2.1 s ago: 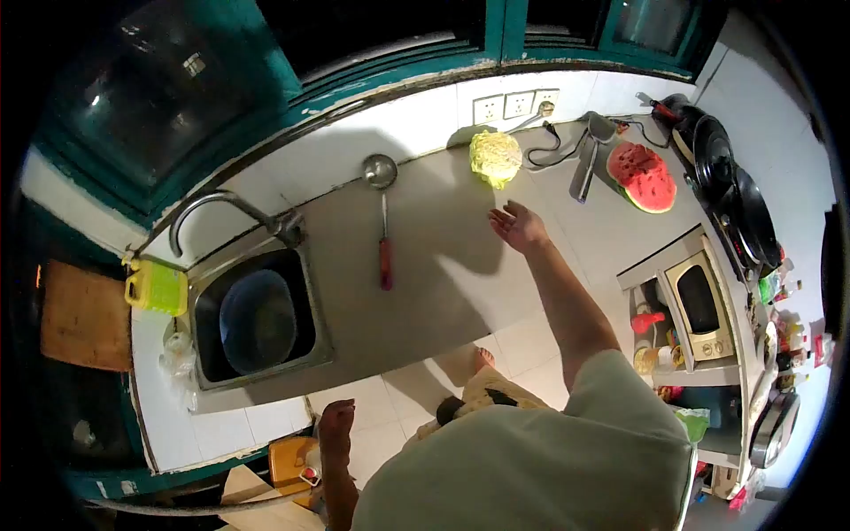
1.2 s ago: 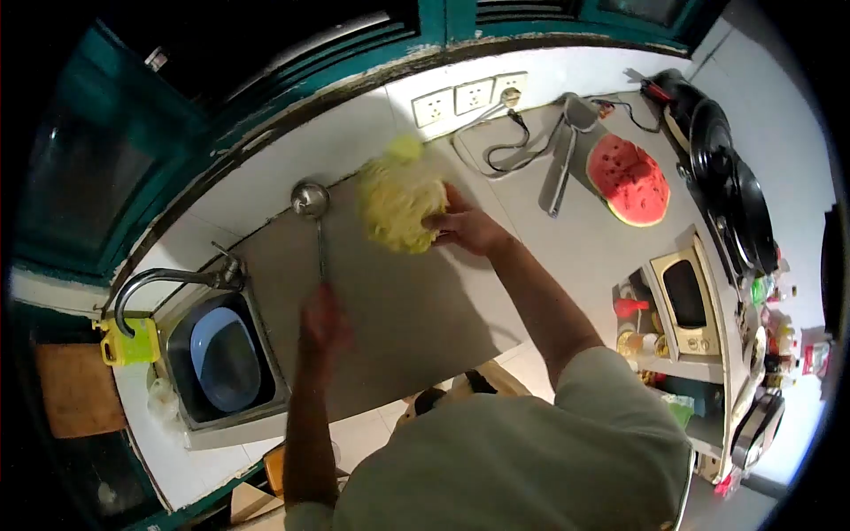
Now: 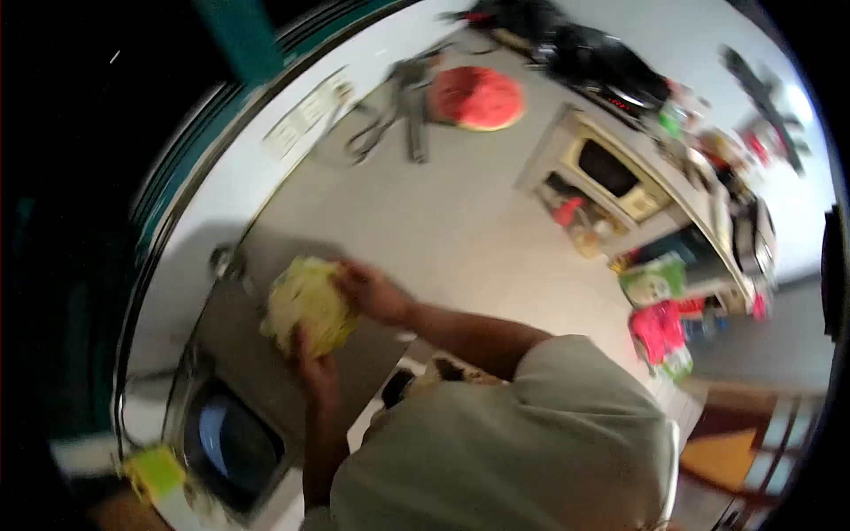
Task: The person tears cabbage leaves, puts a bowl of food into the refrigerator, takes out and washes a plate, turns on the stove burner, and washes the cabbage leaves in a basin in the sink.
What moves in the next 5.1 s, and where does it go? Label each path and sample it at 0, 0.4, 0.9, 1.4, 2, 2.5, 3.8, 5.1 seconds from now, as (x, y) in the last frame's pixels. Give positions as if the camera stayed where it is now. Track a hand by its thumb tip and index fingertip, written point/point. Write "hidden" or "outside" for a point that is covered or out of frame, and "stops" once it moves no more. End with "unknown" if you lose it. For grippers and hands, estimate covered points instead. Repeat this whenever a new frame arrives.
pale green cabbage head: (309, 308) (310, 310) (317, 312) (309, 310) (304, 284) (301, 278) (344, 261) (339, 279)
left hand: (294, 334)/(293, 320) (312, 334)/(288, 320) (324, 333)/(293, 319) (300, 338)/(288, 320) (295, 318)/(286, 296) (285, 317)/(275, 293) (329, 278)/(337, 273) (328, 296)/(328, 272)
right hand: (336, 278)/(326, 272) (323, 259)/(313, 265) (305, 265)/(306, 274) (303, 264)/(305, 267) (317, 225)/(304, 239) (313, 211)/(298, 229) (353, 232)/(357, 216) (344, 229)/(339, 217)

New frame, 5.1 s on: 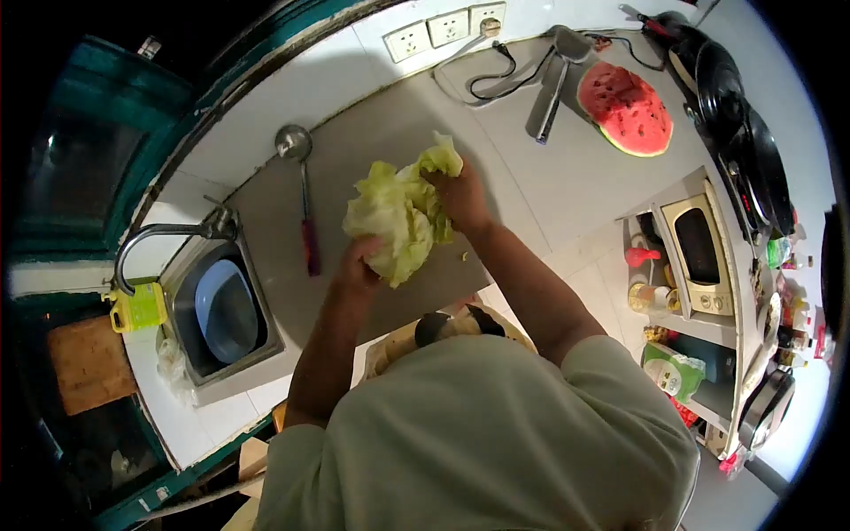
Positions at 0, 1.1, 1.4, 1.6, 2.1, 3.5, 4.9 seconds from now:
pale green cabbage head: (396, 222) (396, 226) (395, 230) (391, 229) (402, 235) (334, 221) hidden
bunch of cabbage leaves: (441, 158) (428, 143) (418, 164) (426, 160) (427, 168) (449, 179) (379, 203)
left hand: (375, 239)/(388, 209) (365, 228)/(386, 207) (381, 240)/(397, 209) (385, 244)/(393, 210) (388, 246)/(401, 217) (297, 242)/(323, 203) (300, 277)/(337, 252)
right hand: (427, 174)/(428, 158) (414, 156)/(418, 145) (393, 210)/(391, 157) (400, 185)/(405, 152) (410, 208)/(406, 153) (455, 153)/(440, 150) (318, 225)/(315, 217)

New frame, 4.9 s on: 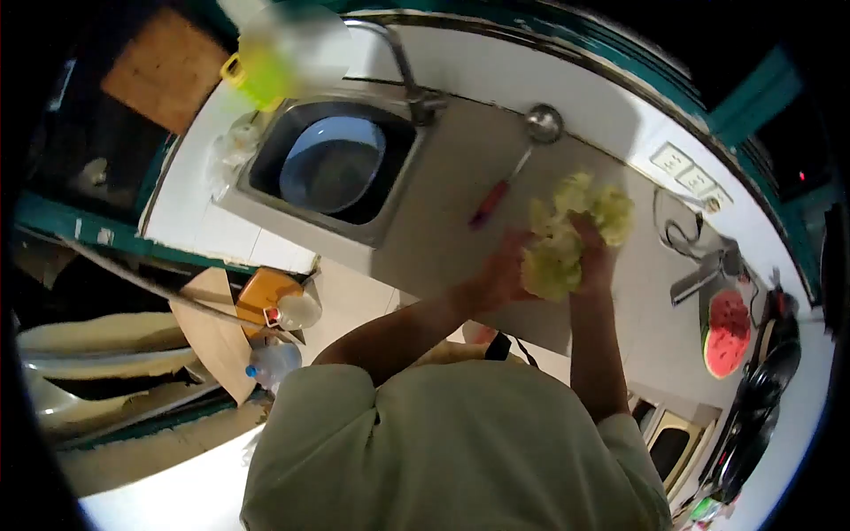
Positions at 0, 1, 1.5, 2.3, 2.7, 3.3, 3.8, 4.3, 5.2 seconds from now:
bunch of cabbage leaves: (571, 232) (337, 163) stops
metal faucet lever: (437, 101) (437, 101) (433, 94) (402, 86) (405, 84) (408, 81) (392, 78) (392, 78) (456, 100)
left hand: (523, 229)/(551, 241) (234, 215)/(238, 208) (237, 214)/(243, 209) (322, 223)/(328, 226) (312, 250)/(317, 246) (261, 186)/(264, 183) (272, 116)/(284, 115) (303, 90)/(312, 84) (279, 152)/(290, 147)
right hand: (585, 220)/(579, 209) (449, 119)/(453, 113) (437, 105)/(429, 83) (465, 353)/(470, 342) (456, 267)/(460, 244) (440, 104)/(435, 91) (320, 115)/(319, 119) (291, 94)/(302, 90) (426, 94)/(438, 82)

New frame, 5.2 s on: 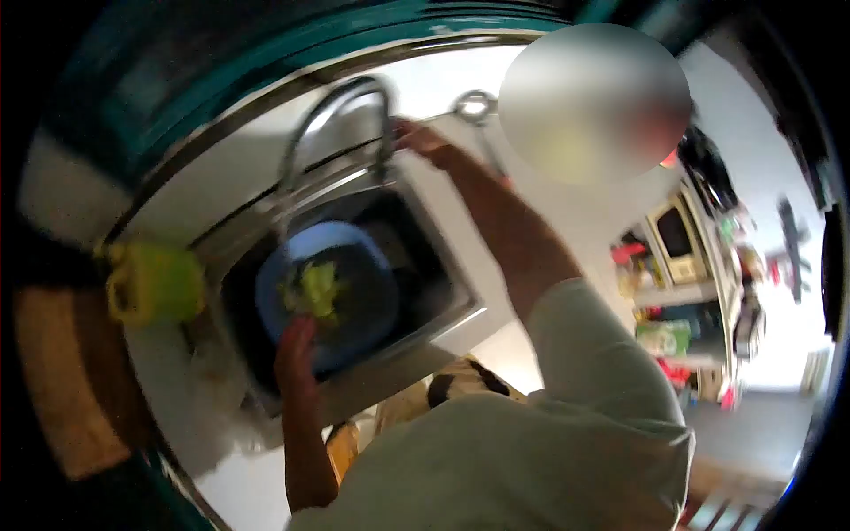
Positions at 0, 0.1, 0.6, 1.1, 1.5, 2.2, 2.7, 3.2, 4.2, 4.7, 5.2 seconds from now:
long metal spatula: (615, 127) (615, 127) (615, 127) (615, 127) (615, 127) (658, 170) (602, 308) (384, 391) (337, 372) (343, 392) (335, 417)
metal faucet lever: (397, 137) (403, 142) (397, 141) (397, 141) (397, 141) (397, 141) (397, 141) (395, 144) (409, 143) (400, 150) (405, 172)
left hand: (303, 335)/(299, 318) (321, 333)/(315, 318) (465, 301)/(461, 288) (628, 223)/(621, 208) (626, 152)/(618, 138) (658, 182)/(650, 182) (612, 364)/(601, 350) (432, 418)/(424, 403) (396, 429)/(364, 424) (403, 445)/(375, 434) (388, 431)/(361, 431)
right hand: (388, 147)/(381, 129) (420, 168)/(404, 152) (616, 304)/(598, 297) (645, 357)/(645, 347) (666, 330)/(664, 336) (675, 277)/(674, 280) (625, 214)/(622, 207) (415, 150)/(399, 139) (450, 206)/(432, 179) (383, 156)/(381, 132) (384, 229)/(370, 222)

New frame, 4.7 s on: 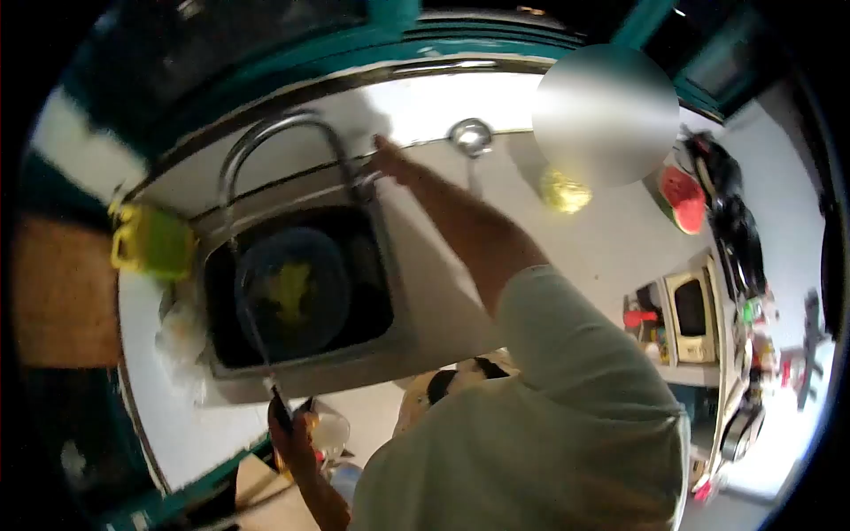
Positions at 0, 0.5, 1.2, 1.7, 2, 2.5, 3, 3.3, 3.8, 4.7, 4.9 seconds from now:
long metal spatula: (260, 352) (246, 369) (655, 427) (703, 435) (706, 437) (745, 428) (766, 387) (759, 380) (754, 382) (764, 374) (763, 373)
metal faucet lever: (373, 163) (366, 184) (366, 184) hidden hidden hidden hidden hidden hidden hidden hidden
left hand: (296, 416)/(278, 398) (286, 399)/(268, 391) (610, 427)/(609, 404) (673, 416)/(678, 401) (702, 388)/(704, 380) (738, 374)/(734, 368) (744, 365)/(740, 369) (746, 366)/(745, 366) (742, 368)/(742, 369) stops
right hand: (360, 167)/(369, 144) (354, 233)/(346, 224) (628, 432)/(637, 406) (683, 467)/(683, 467) (695, 467)/(695, 467) (735, 455)/(732, 454) (760, 408)/(760, 408) (755, 404)/(754, 406) (747, 396)/(747, 400) (769, 393)/(767, 392) (771, 390)/(768, 390)

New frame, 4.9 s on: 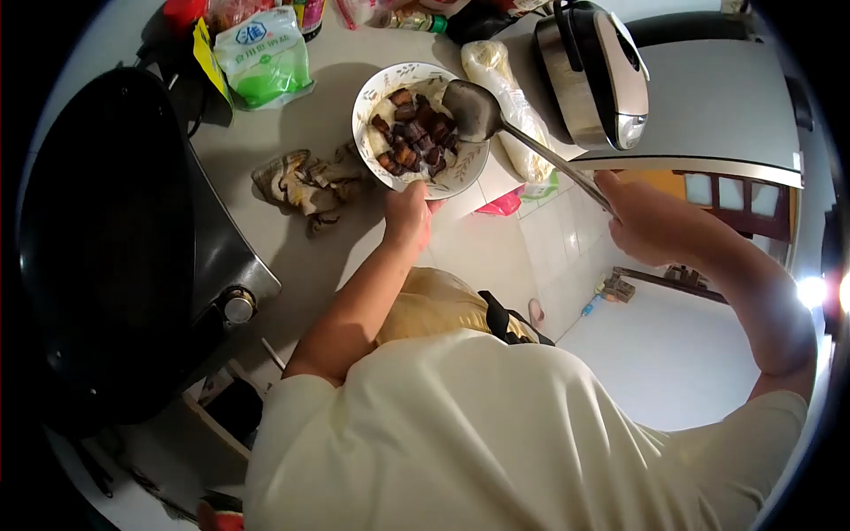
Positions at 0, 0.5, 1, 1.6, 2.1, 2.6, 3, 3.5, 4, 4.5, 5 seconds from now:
long metal spatula: (534, 145) (537, 154) (523, 180) (498, 187) (524, 202) (529, 212) (542, 202) (523, 172) (125, 292) (102, 254) (517, 132)
white patterned bowl of pork: (420, 131) (428, 129) (433, 129) (426, 122) (431, 125) (438, 137) (440, 142) (420, 137) (395, 165) (373, 204) (342, 154)
scoop of braised pork pieces: hidden hidden hidden hidden hidden hidden (462, 112) (309, 60) (102, 280) (104, 264) (104, 264)
left hand: (426, 185)/(431, 175) (416, 175)/(423, 165) (412, 179)/(419, 172) (432, 176)/(419, 153) (436, 181)/(428, 166) (430, 190)/(431, 175) (428, 191)/(433, 184) (417, 197)/(426, 189) (371, 224)/(389, 197) (381, 254)/(383, 218) (348, 227)/(355, 207)
right hand: (627, 220)/(614, 194) (624, 222)/(609, 195) (570, 260)/(564, 238) (520, 264)/(513, 242) (544, 276)/(530, 263) (552, 286)/(541, 272) (569, 282)/(557, 267) (612, 285)/(587, 265) (254, 268)/(221, 240) (261, 282)/(230, 217) (612, 257)/(596, 221)

